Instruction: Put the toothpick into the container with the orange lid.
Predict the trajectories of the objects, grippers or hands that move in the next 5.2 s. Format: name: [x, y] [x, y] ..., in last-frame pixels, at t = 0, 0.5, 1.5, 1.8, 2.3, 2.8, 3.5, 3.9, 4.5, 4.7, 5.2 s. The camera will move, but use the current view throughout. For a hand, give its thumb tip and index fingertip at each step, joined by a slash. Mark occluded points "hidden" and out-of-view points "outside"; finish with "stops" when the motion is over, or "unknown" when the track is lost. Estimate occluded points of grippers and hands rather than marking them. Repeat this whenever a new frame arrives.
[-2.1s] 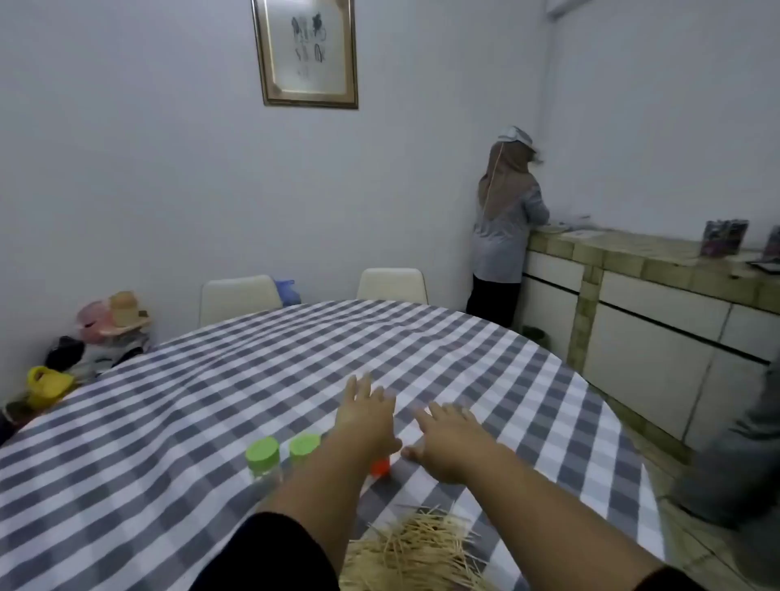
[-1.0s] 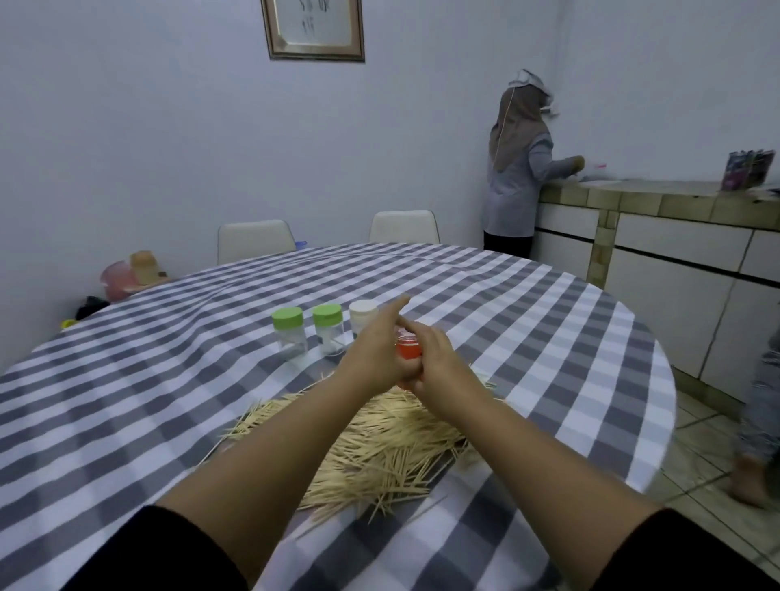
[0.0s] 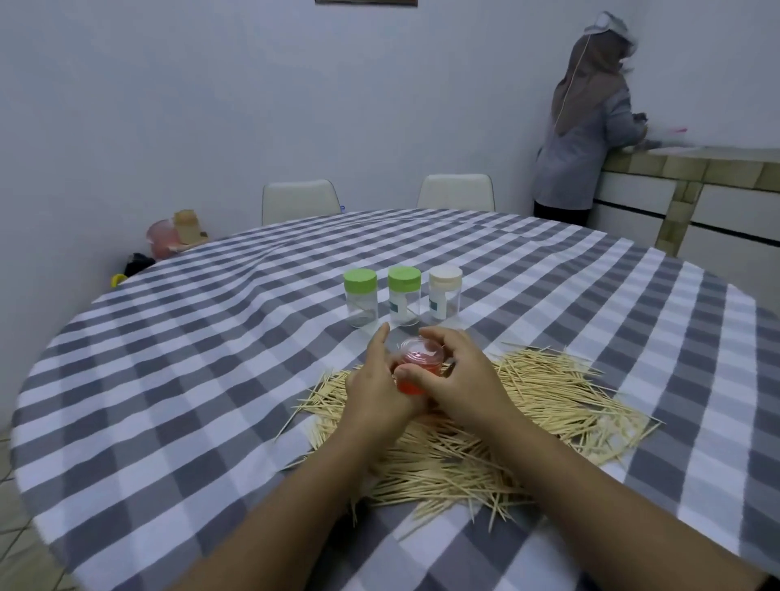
orange toothpick container: [414, 375] [433, 374] [447, 375] [443, 379] [436, 384] [423, 369] [442, 382] [452, 385] stops
clear plastic lid: [420, 352] [445, 351] [494, 344] [468, 351] [461, 351] stops
small bunch of toothpicks: hidden hidden hidden hidden hidden [481, 374] [470, 337] [479, 320] [456, 352] [443, 373] [446, 377]
left hand: [442, 396]/[388, 320] [446, 390]/[397, 313] [477, 391]/[417, 318] [467, 402]/[413, 320] [460, 408]/[425, 354] [449, 386]/[414, 342] [465, 405]/[434, 355] [479, 407]/[445, 357] [476, 404]/[442, 357] [475, 403]/[440, 355] [473, 407]/[437, 352]
right hand: [398, 365]/[417, 322] [425, 357]/[435, 320] [472, 350]/[480, 310] [460, 350]/[466, 321] [486, 393]/[477, 379] [490, 369]/[477, 375] [470, 343]/[458, 352] [473, 324]/[460, 323] [450, 355]/[440, 348] [452, 359]/[442, 344] [467, 332]/[444, 335]

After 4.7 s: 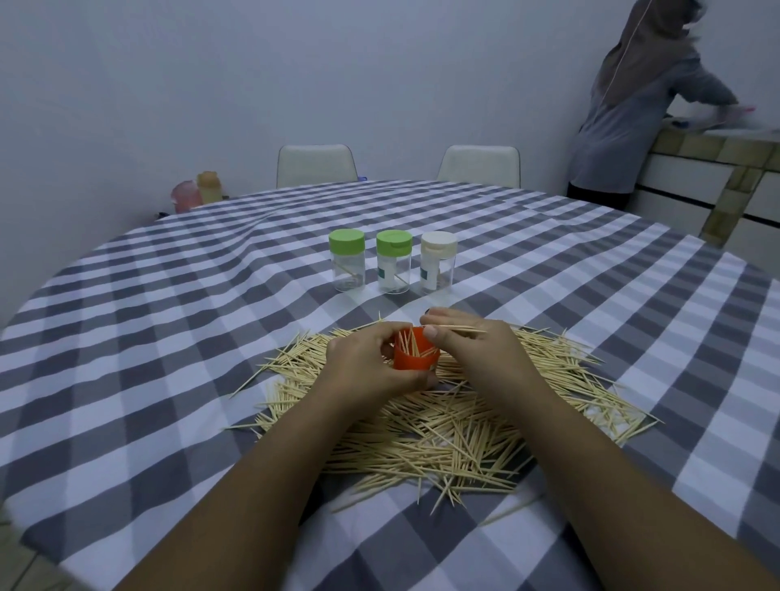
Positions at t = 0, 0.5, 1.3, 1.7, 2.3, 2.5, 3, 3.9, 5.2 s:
orange toothpick container: [416, 351] [420, 355] [405, 344] [395, 336] [419, 352] [424, 355] [416, 352] [413, 346] [427, 357]
small bunch of toothpicks: [416, 342] [420, 347] [404, 335] [396, 327] [419, 343] [422, 346] hidden hidden hidden
small bunch of toothpicks: hidden hidden hidden [448, 342] [474, 296] [462, 300] [418, 335] hidden hidden
left hand: [445, 377]/[417, 324] [442, 382]/[415, 321] [426, 361]/[397, 308] [419, 352]/[386, 300] [444, 378]/[414, 319] [447, 380]/[421, 320] [441, 373]/[420, 321] [437, 368]/[407, 307] [450, 380]/[425, 318]
right hand: [426, 328]/[419, 312] [439, 297]/[422, 303] [436, 360]/[428, 338] [454, 347]/[451, 337] [476, 282]/[458, 283] [464, 286]/[444, 289] [426, 315]/[412, 304] [448, 356]/[443, 340] [473, 284]/[458, 281]

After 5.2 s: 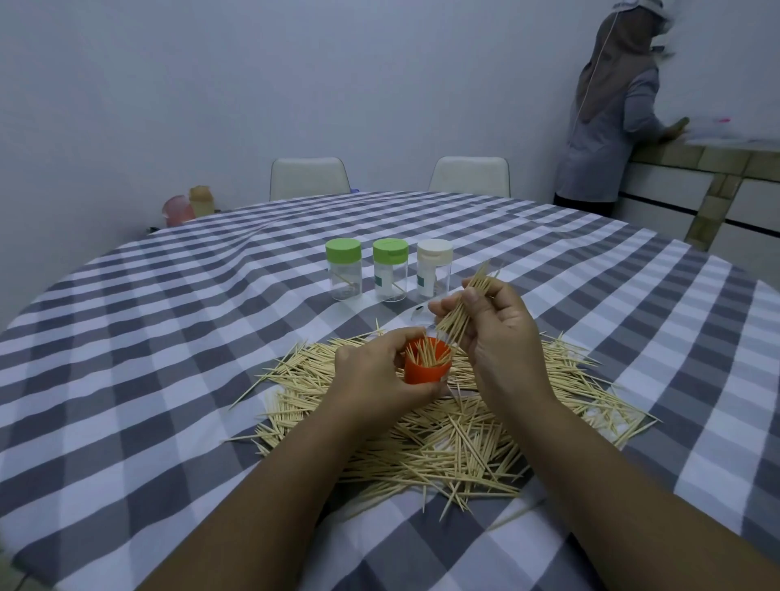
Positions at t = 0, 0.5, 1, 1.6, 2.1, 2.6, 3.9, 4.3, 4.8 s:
small bunch of toothpicks: [466, 307] [442, 318] [422, 343] hidden hidden hidden hidden hidden hidden
small bunch of toothpicks: hidden hidden hidden hidden hidden hidden [480, 299] [465, 301] [447, 305]
left hand: [451, 385]/[424, 324] [450, 381]/[422, 320] [443, 370]/[412, 310] [442, 371]/[410, 312] [440, 369]/[412, 305] [439, 367]/[401, 298] [452, 375]/[404, 296] [454, 376]/[409, 297] [448, 371]/[399, 293]
right hand: [471, 289]/[456, 287] [446, 297]/[434, 300] [431, 309]/[420, 299] [440, 313]/[430, 287] [450, 371]/[432, 337] [450, 365]/[439, 344] [487, 284]/[473, 278] [466, 290]/[454, 283] [449, 296]/[435, 290]

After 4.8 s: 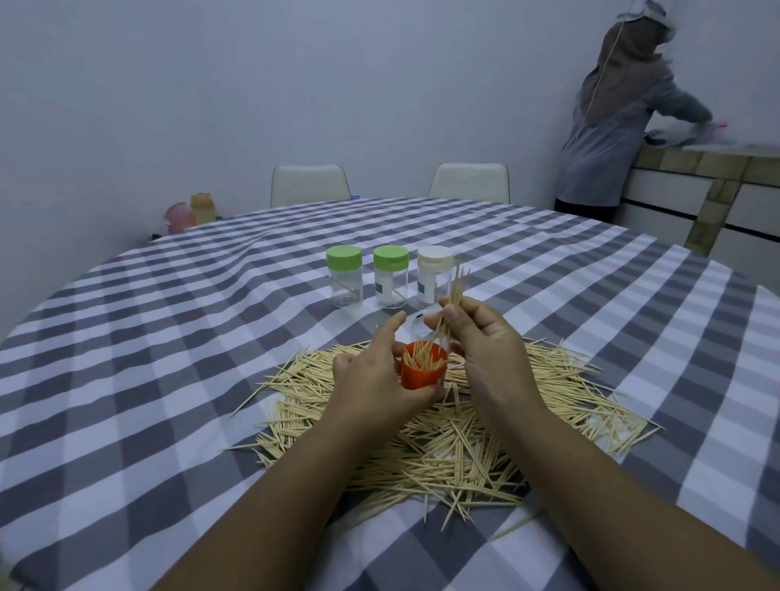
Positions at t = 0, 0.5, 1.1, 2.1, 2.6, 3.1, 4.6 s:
orange toothpick container: [423, 367] [427, 368] [418, 361] [409, 358] [399, 349] [416, 361] [413, 367]
small bunch of toothpicks: [447, 312] [449, 311] [431, 324] hidden hidden hidden hidden
small bunch of toothpicks: hidden hidden hidden hidden [448, 358] [461, 327] hidden
left hand: [449, 378]/[400, 301] [450, 380]/[407, 299] [443, 371]/[388, 293] [434, 366]/[389, 301] [426, 356]/[369, 294] [441, 372]/[385, 302] [426, 374]/[388, 292]
right hand: [449, 304]/[436, 297] [449, 301]/[432, 300] [430, 320]/[418, 315] [449, 375]/[435, 352] [463, 351]/[453, 356] [455, 319]/[442, 328] [398, 343]/[401, 306]

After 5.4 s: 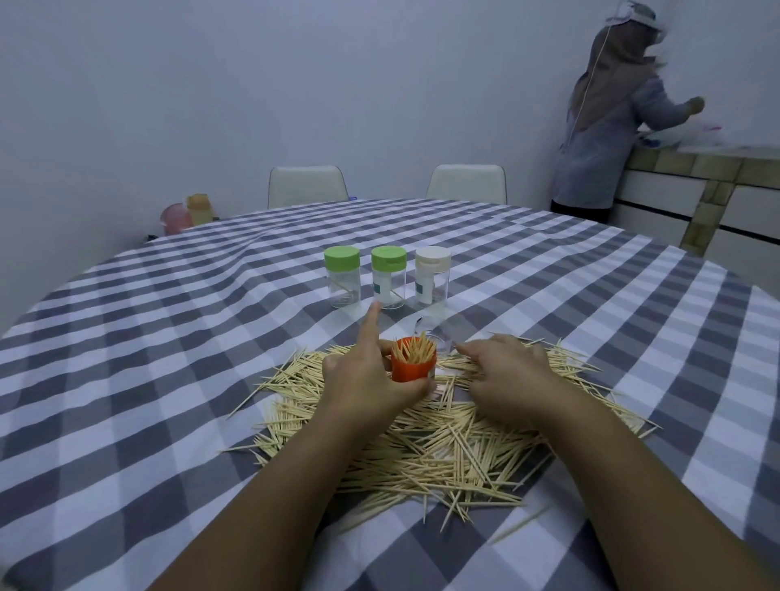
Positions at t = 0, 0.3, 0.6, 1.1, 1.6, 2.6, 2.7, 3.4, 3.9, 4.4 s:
small bunch of toothpicks: hidden hidden hidden [453, 347] [466, 320] [473, 318] [476, 315] [449, 325] [439, 323] hidden
left hand: [439, 374]/[369, 289] [438, 375]/[369, 289] [438, 377]/[368, 290] [437, 375]/[369, 289] [445, 377]/[376, 290] [449, 380]/[387, 292] [450, 381]/[387, 292] [445, 377]/[382, 293] [445, 376]/[383, 291] [429, 372]/[405, 299]
right hand: [473, 377]/[451, 335] [469, 372]/[455, 347] [470, 365]/[460, 358] [456, 340]/[447, 339] [462, 309]/[451, 311] [469, 308]/[460, 299] [474, 305]/[465, 294] [446, 312]/[438, 305] [433, 315]/[434, 305] [403, 335]/[400, 297]

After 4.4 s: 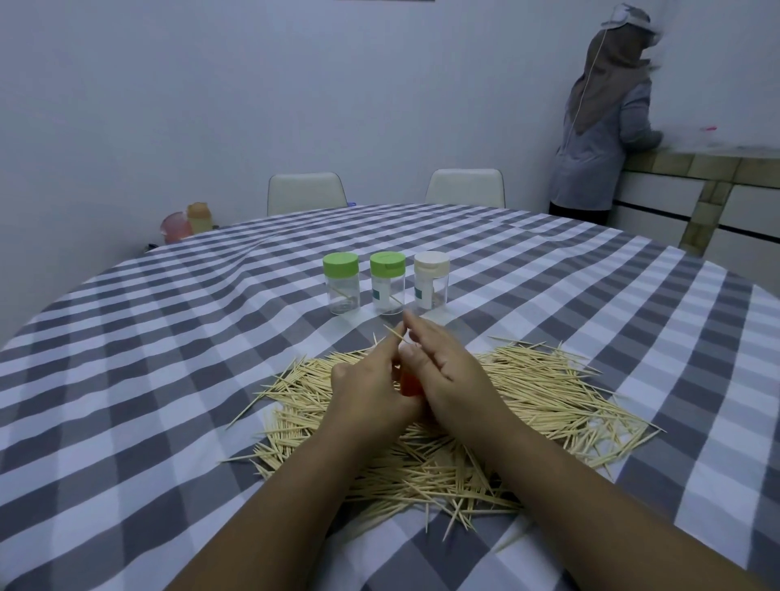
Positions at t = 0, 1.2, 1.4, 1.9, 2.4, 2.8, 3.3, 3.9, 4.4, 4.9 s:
orange toothpick container: [411, 378] [416, 370] [415, 370] [415, 370] [414, 370] [418, 372] [425, 374] [424, 373] [423, 372] [430, 381]
small bunch of toothpicks: hidden hidden hidden [459, 369] [465, 330] [474, 330] [456, 324] [456, 319] [430, 357] hidden
left hand: [430, 377]/[404, 305] [439, 382]/[404, 316] [438, 382]/[403, 315] [438, 383]/[397, 315] [437, 384]/[389, 312] [443, 386]/[395, 314] [449, 388]/[402, 311] [451, 385]/[403, 308] [448, 384]/[402, 306] [463, 402]/[437, 322]
right hand: [402, 342]/[399, 303] [478, 357]/[462, 332] [485, 379]/[463, 334] [484, 366]/[469, 357] [478, 335]/[462, 339] [470, 313]/[459, 297] [459, 308]/[447, 299] [460, 303]/[445, 294] [433, 316]/[419, 313] [436, 303]/[444, 280]

